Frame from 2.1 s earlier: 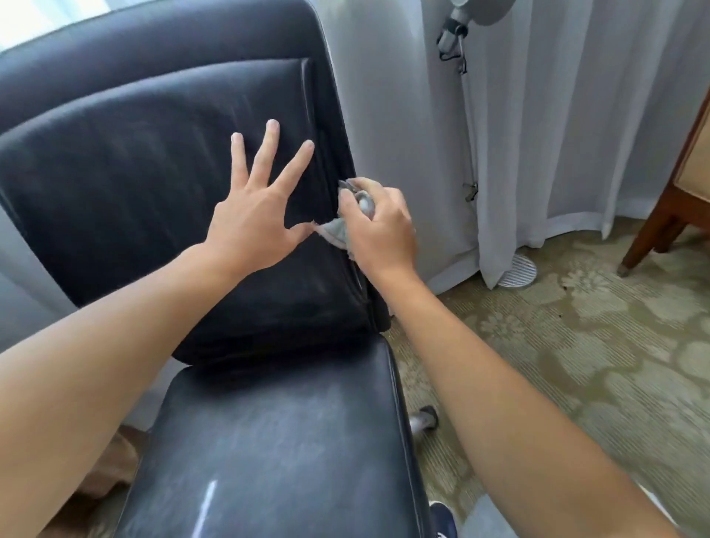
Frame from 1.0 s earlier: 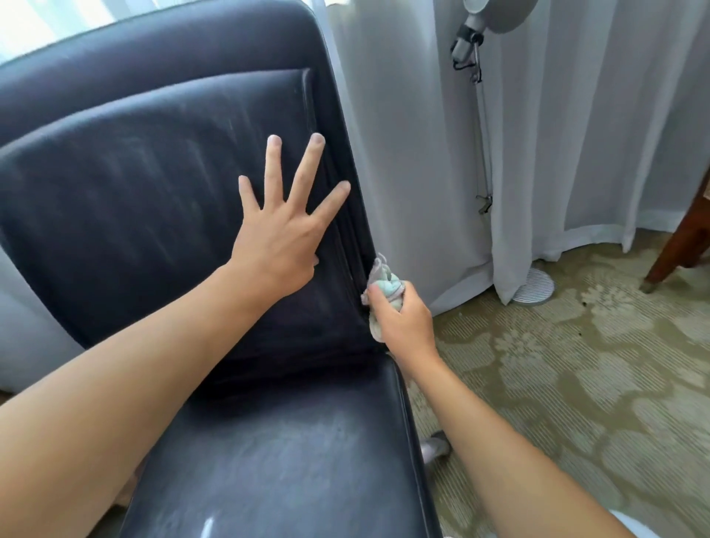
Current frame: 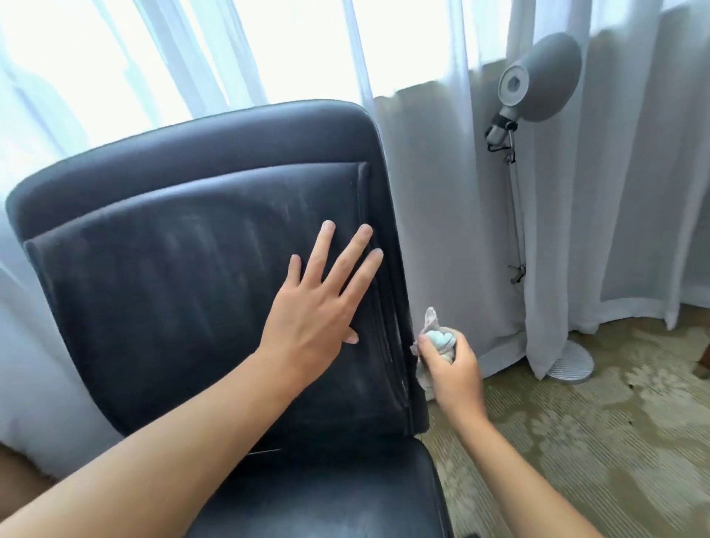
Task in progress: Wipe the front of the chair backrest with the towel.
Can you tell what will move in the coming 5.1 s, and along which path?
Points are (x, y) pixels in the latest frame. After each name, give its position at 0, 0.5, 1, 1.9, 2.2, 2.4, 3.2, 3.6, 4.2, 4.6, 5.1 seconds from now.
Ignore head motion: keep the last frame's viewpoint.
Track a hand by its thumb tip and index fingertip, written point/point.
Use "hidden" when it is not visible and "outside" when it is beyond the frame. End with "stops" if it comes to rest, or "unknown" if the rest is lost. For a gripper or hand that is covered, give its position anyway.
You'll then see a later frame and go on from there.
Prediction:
crumpled pale towel: (435, 347) (393, 148) (427, 390) (412, 376) (411, 369) (304, 188) (323, 212) (342, 388) (305, 357) (366, 222) (351, 235)
black leather swivel chair: (250, 355) (250, 355) (250, 355) (250, 355) (250, 355) (250, 355) (250, 355) (250, 355) (250, 355) (250, 355) (267, 417)
left hand: (351, 340)/(368, 248) (357, 342)/(333, 223) (351, 340)/(331, 225) (303, 336)/(263, 247) (306, 338)/(265, 250) (299, 338)/(261, 250) (281, 331)/(255, 253) (272, 329)/(255, 255) (185, 415)/(189, 346) (162, 521)/(173, 438) (183, 521)/(182, 421)
right hand: (420, 339)/(429, 334) (368, 148)/(388, 153) (410, 402)/(418, 396) (387, 374)/(404, 368) (385, 384)/(402, 359) (282, 211)/(313, 187) (327, 203)/(348, 204) (338, 387)/(350, 390) (312, 368)/(319, 367) (358, 241)/(394, 215) (314, 212)/(339, 233)

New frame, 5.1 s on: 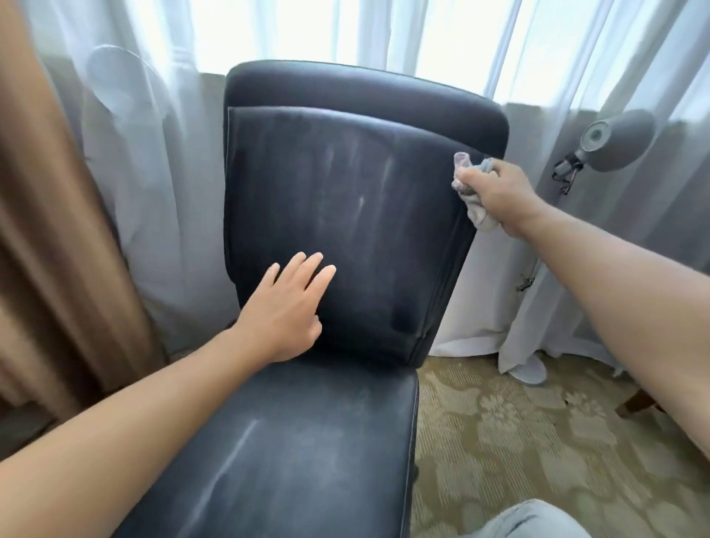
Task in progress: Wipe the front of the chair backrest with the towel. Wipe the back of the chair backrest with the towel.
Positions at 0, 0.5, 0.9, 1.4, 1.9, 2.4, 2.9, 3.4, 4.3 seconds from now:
crumpled pale towel: (474, 192) (489, 219) (538, 317) outside (664, 158) (442, 43) (411, 66) (251, 258) outside
black leather swivel chair: (338, 294) (357, 304) (370, 346) (334, 386) (300, 394) (277, 352) (284, 347) (278, 353) (306, 365)
left hand: (315, 313)/(327, 261) (421, 281)/(417, 213) (520, 357)/(498, 243) (564, 343)/(535, 208) (548, 231)/(344, 301) (76, 126)/outside (5, 156)/(33, 269) outside unknown
right hand: (457, 170)/(468, 188) (477, 196)/(487, 215) (517, 287)/(522, 311) outside (666, 73)/(625, 136) (409, 34)/(430, 75) (374, 95)/(438, 42) (197, 239)/(287, 215) outside

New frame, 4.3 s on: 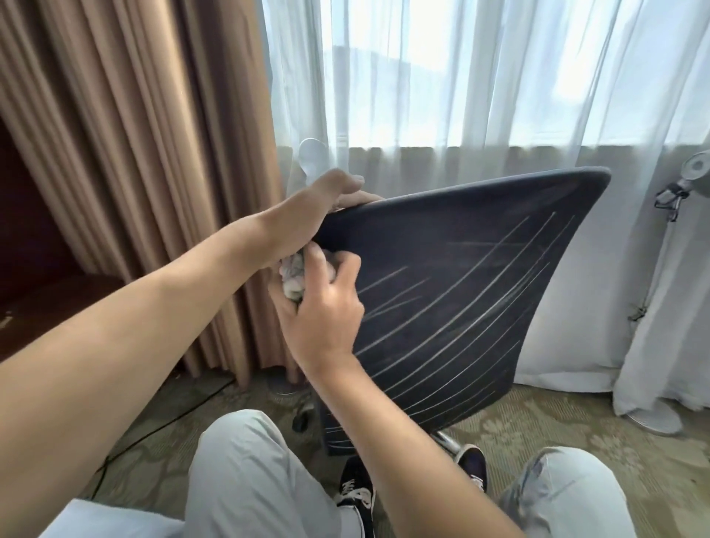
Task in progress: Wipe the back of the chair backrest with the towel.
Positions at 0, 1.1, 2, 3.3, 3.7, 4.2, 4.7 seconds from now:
crumpled pale towel: (300, 273) (573, 189) (445, 241) (476, 260) (554, 249) (549, 248) (491, 250)
black leather swivel chair: (427, 327) (439, 308) (416, 307) (427, 308) (431, 300) (430, 304) (420, 321)
left hand: (363, 181)/(392, 212) (457, 200)/(477, 179) (448, 212)/(476, 163) (457, 210)/(505, 159) (462, 203)/(514, 158) (460, 204)/(506, 157) (417, 199)/(435, 162)
right hand: (277, 270)/(308, 239) (564, 181)/(582, 180) (421, 235)/(446, 215) (468, 250)/(479, 244) (548, 244)/(550, 246) (551, 237)/(550, 240) (492, 239)/(500, 240)

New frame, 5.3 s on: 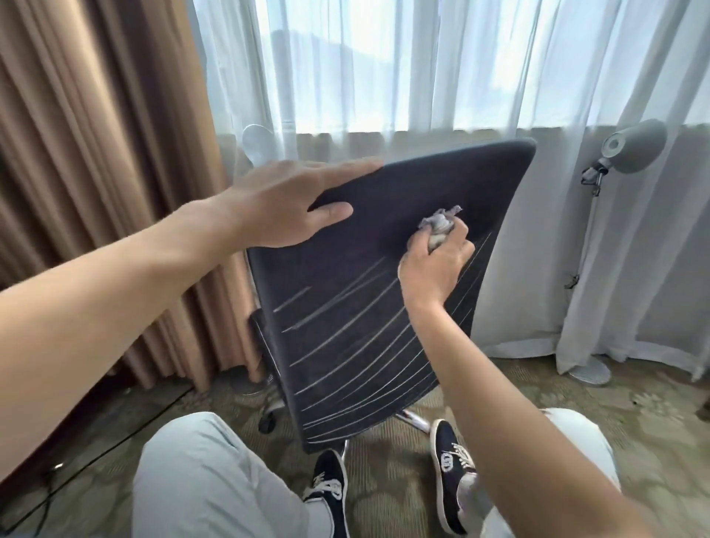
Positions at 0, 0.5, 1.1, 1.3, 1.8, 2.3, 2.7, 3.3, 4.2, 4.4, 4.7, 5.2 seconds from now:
crumpled pale towel: (438, 230) (326, 299) (233, 361) (338, 329) (337, 334) (353, 298) (355, 345) (343, 339) (348, 348) (312, 378) (444, 292) (351, 367)
black leather swivel chair: (372, 311) (382, 304) (383, 304) (383, 299) (387, 295) (392, 296) (392, 294) (391, 287) (391, 287) (390, 287) (390, 294) (388, 286)
left hand: (348, 203)/(379, 154) (359, 207)/(380, 164) (369, 202)/(392, 155) (370, 199)/(390, 152) (367, 201)/(383, 157) (379, 201)/(398, 155) (379, 212)/(392, 161) (377, 222)/(394, 167) (378, 218)/(396, 163) (374, 215)/(390, 163) (352, 222)/(391, 164) (370, 248)/(406, 175)
right hand: (430, 225)/(444, 222) (315, 298)/(330, 281) (221, 366)/(236, 354) (328, 331)/(341, 316) (325, 332)/(335, 332) (335, 300)/(352, 299) (342, 342)/(348, 342) (333, 337)/(344, 335) (340, 342)/(346, 350) (301, 379)/(313, 387) (435, 281)/(440, 288) (344, 360)/(349, 368)

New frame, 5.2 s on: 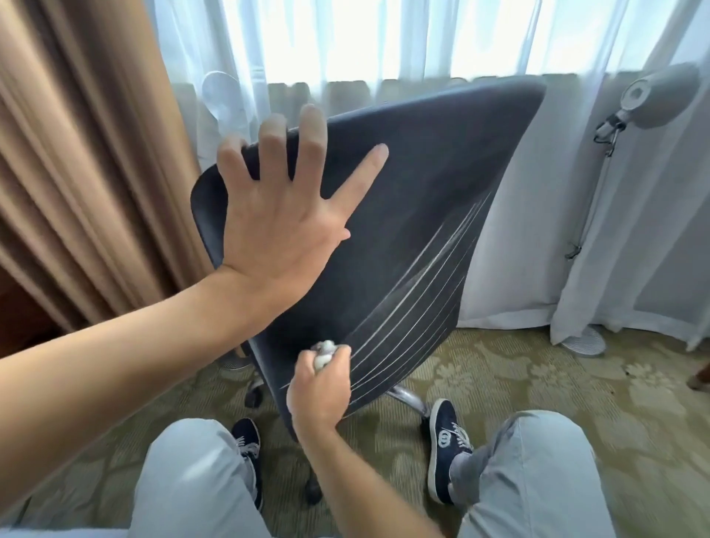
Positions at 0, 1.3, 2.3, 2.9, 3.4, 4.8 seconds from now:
crumpled pale towel: (323, 357) (333, 391) (283, 370) (447, 315) (397, 236) (473, 228)
black leather swivel chair: (355, 272) (354, 266) (346, 259) (330, 264) (311, 262) (317, 247)
left hand: (335, 223)/(372, 127) (316, 184)/(347, 141) (304, 192)/(332, 145) (256, 225)/(266, 165) (345, 238)/(377, 193) (349, 234)/(381, 195)
right hand: (315, 350)/(321, 358) (334, 375)/(335, 379) (271, 363)/(283, 368) (437, 301)/(445, 287) (396, 240)/(402, 221) (466, 221)/(478, 223)

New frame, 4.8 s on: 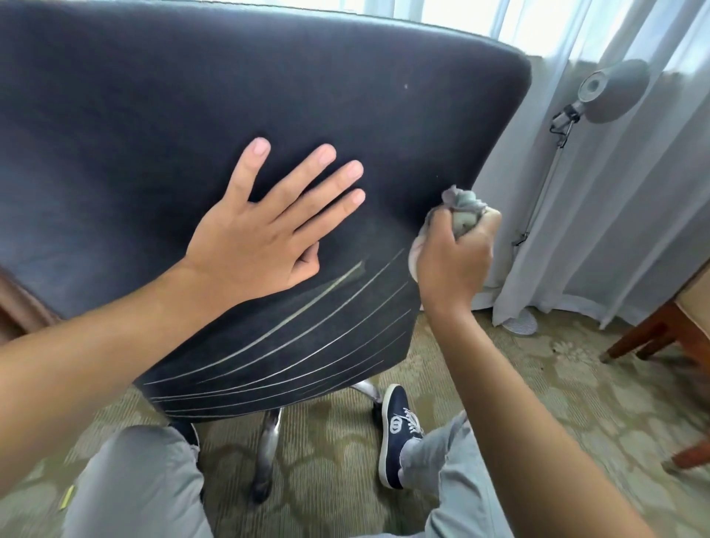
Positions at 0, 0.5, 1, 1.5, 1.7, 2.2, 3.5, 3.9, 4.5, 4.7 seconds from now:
crumpled pale towel: (453, 220) (409, 261) (395, 273) (318, 310) (328, 342) (318, 341) (402, 319) (421, 297) (442, 251) (431, 289)
black leather swivel chair: (266, 233) (260, 227) (268, 228) (269, 231) (269, 232) (258, 242) (291, 230) (286, 233) (293, 241) (295, 238)
left hand: (309, 221)/(352, 174) (302, 220)/(346, 173) (331, 219)/(370, 174) (343, 212)/(383, 175) (328, 273)/(355, 228) (314, 372)/(327, 320) (398, 312)/(403, 303) (411, 287)/(424, 276) (428, 246)/(436, 230) (417, 281)/(431, 269)
right hand: (445, 212)/(458, 214) (398, 252)/(410, 258) (384, 268)/(395, 272) (308, 309)/(325, 316) (321, 326)/(332, 312) (395, 310)/(405, 281) (398, 310)/(406, 282) (398, 311)/(403, 293) (412, 317)/(409, 289) (410, 314)/(407, 289)

